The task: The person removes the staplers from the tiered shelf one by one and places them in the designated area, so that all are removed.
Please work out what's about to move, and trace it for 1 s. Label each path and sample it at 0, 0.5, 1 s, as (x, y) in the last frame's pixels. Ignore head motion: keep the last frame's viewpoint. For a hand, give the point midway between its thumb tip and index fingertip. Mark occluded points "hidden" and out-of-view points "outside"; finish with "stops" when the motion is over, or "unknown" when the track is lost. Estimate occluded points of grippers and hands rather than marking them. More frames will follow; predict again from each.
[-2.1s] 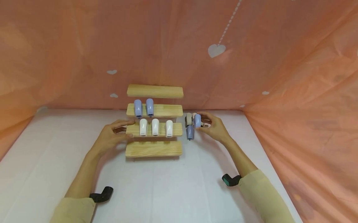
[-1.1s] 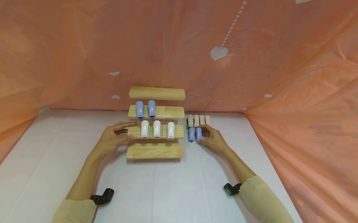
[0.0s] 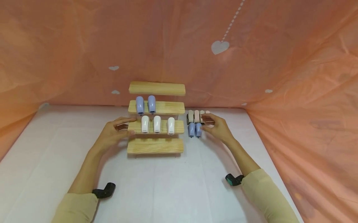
right hand: (199, 122) (195, 113) unknown

